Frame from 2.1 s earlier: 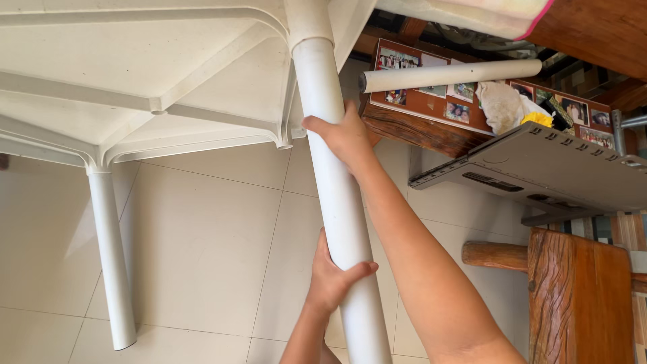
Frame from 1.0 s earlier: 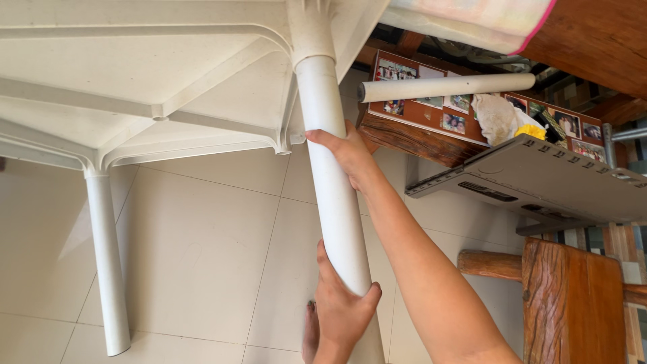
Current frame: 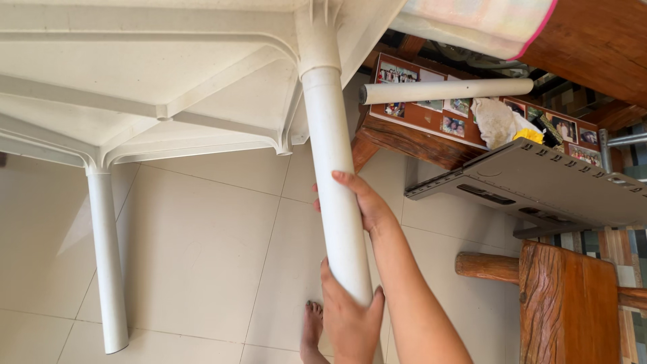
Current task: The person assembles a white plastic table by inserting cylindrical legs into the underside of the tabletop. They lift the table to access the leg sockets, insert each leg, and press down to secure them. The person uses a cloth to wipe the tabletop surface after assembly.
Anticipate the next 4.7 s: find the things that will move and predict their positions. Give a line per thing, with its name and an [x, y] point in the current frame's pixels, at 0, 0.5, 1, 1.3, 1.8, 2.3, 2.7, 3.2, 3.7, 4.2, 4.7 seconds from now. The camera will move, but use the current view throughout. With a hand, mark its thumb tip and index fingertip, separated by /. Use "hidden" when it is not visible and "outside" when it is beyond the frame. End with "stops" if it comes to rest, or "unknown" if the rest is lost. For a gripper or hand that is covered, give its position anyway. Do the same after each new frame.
white plastic table: [163, 111] [163, 111] [163, 111] [163, 111] [163, 111] [163, 111] [163, 111] [175, 86] [172, 88] [174, 98] [175, 90]
white cylindrical table leg: [342, 222] [342, 211] [333, 210] [332, 219] [343, 202] [339, 202] [339, 219] [349, 188] [351, 181] [350, 201] [353, 194]
left hand: [381, 289]/[328, 258] [376, 279]/[335, 237] [352, 277]/[356, 240] [354, 280]/[328, 247] [375, 266]/[340, 238] [371, 267]/[343, 238] [366, 198]/[312, 178] [372, 153]/[334, 156] [372, 163]/[339, 156] [363, 177]/[337, 168] [371, 190]/[335, 171]
right hand: [337, 173]/[319, 175] [328, 157]/[328, 154] [303, 157]/[345, 139] [320, 167]/[322, 156] [325, 152]/[324, 156] [311, 143]/[327, 132] [297, 119]/[317, 112] [321, 109]/[335, 101] [325, 109]/[356, 99] [328, 128]/[341, 135] [326, 114]/[336, 119]

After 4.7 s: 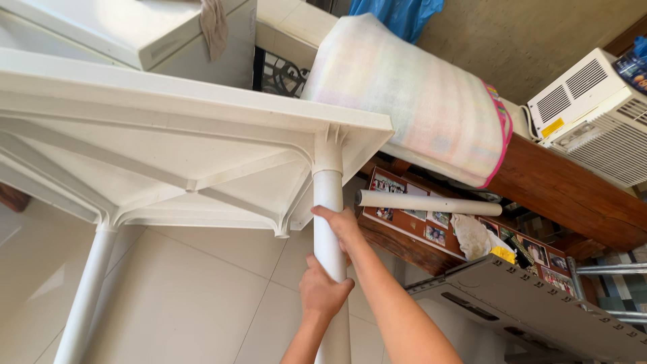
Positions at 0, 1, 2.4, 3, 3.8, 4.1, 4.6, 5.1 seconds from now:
white plastic table: [192, 185] [195, 184] [205, 177] [204, 179] [202, 181] [215, 181] [223, 182] [218, 191]
white cylindrical table leg: [331, 283] [331, 280] [332, 269] [330, 272] [342, 276] [338, 283] [335, 291] [332, 300]
left hand: [347, 281]/[316, 261] [345, 280]/[320, 255] [335, 265]/[336, 248] [347, 268]/[318, 251] [347, 265]/[347, 248] [356, 252]/[321, 231] [356, 256]/[317, 238] [355, 256]/[316, 239]
right hand: [313, 209]/[322, 213] [321, 210]/[321, 214] [308, 211]/[341, 201] [314, 201]/[317, 213] [317, 202]/[346, 198] [314, 201]/[341, 197] [314, 200]/[341, 196] [308, 199]/[338, 192]

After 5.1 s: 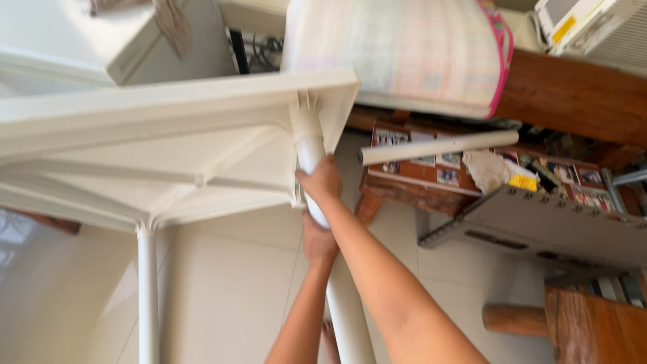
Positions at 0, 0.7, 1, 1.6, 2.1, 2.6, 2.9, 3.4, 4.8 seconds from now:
white plastic table: [199, 180] [202, 172] [206, 170] [194, 172] [208, 170] [205, 173] [182, 177] stops
white cylindrical table leg: [336, 263] [332, 247] [333, 241] [336, 247] [341, 248] [333, 254] [320, 261] [315, 271] [311, 255]
left hand: [348, 218]/[311, 209] [344, 214]/[307, 208] [342, 210]/[317, 210] [342, 208]/[332, 202] [339, 205]/[333, 195] [331, 211]/[320, 199] [331, 210]/[281, 187] [310, 204]/[277, 184] [322, 217]/[286, 213]
right hand: [298, 172]/[327, 159] [296, 167]/[301, 166] [302, 164]/[305, 168] [302, 166]/[324, 161] [300, 165]/[329, 154] [297, 167]/[326, 158] [285, 156]/[292, 166] [305, 152]/[289, 163] [276, 166]/[280, 166]

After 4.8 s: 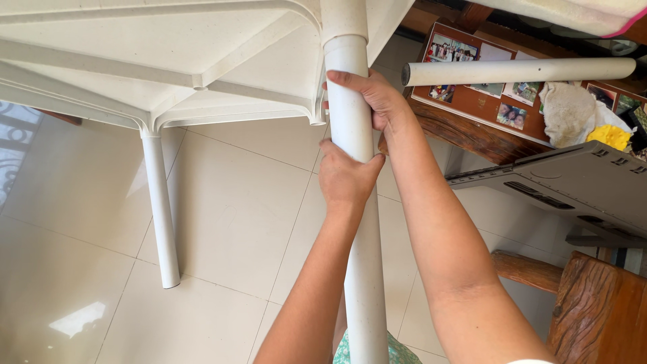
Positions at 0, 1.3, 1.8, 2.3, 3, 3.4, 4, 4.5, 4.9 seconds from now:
white plastic table: [198, 81] [181, 109] [204, 80] [192, 82] [169, 101] [161, 106] [204, 84] [234, 71] [244, 70]
white cylindrical table leg: [360, 202] [359, 231] [363, 215] [364, 209] [369, 224] [372, 232] [374, 217] [376, 211] [379, 207]
left hand: [382, 158]/[333, 143] [365, 172]/[363, 159] [387, 186]/[333, 160] [382, 187]/[344, 161] [388, 192]/[354, 163] [377, 197]/[380, 171] [404, 151]/[341, 123] [417, 146]/[350, 121] [417, 146]/[353, 122]
right hand: [333, 77]/[332, 75] [314, 89]/[359, 73] [341, 68]/[336, 81] [346, 70]/[337, 83] [341, 75]/[347, 86] [330, 86]/[376, 75] [337, 81]/[381, 71] [343, 77]/[377, 74] [348, 73]/[370, 72]

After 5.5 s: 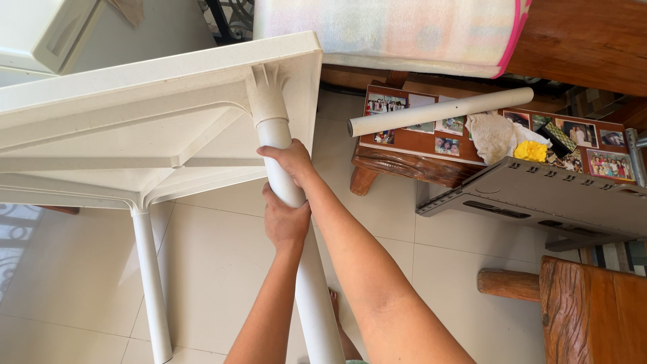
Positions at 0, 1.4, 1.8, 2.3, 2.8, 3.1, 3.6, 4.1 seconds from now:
white plastic table: [176, 161] [155, 164] [145, 174] [158, 165] [161, 166] [158, 167] [167, 171] [176, 166]
white cylindrical table leg: [302, 248] [301, 247] [300, 249] [297, 250] [301, 251] [298, 251] [301, 262] [303, 260]
left hand: [317, 195]/[270, 183] [309, 215]/[291, 209] [303, 219]/[295, 206] [310, 217]/[280, 212] [309, 217]/[292, 213] [296, 215]/[301, 204] [313, 223]/[258, 207] [317, 208]/[260, 185]
right hand: [259, 149]/[277, 147] [262, 145]/[276, 147] [254, 152]/[284, 140] [250, 151]/[268, 145] [258, 149]/[274, 148] [250, 152]/[285, 133] [257, 161]/[292, 143] [259, 157]/[279, 147]

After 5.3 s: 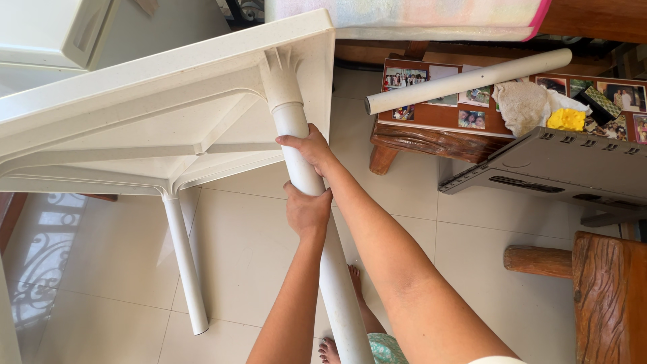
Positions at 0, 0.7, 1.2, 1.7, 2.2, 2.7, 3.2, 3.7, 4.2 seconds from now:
white plastic table: [198, 148] [187, 153] [196, 158] [195, 155] [210, 161] [195, 161] [203, 163] [207, 165] [204, 169]
left hand: [335, 187]/[297, 186] [333, 194]/[302, 185] [333, 189]/[304, 182] [329, 176]/[287, 170] [330, 178]/[297, 184] [326, 178]/[296, 185] [330, 179]/[299, 184] stops
right hand: [278, 140]/[293, 131] [281, 142]/[303, 129] [279, 145]/[307, 127] [275, 147]/[302, 131] [275, 152]/[304, 132] [274, 151]/[302, 130] [274, 153]/[305, 132] stops

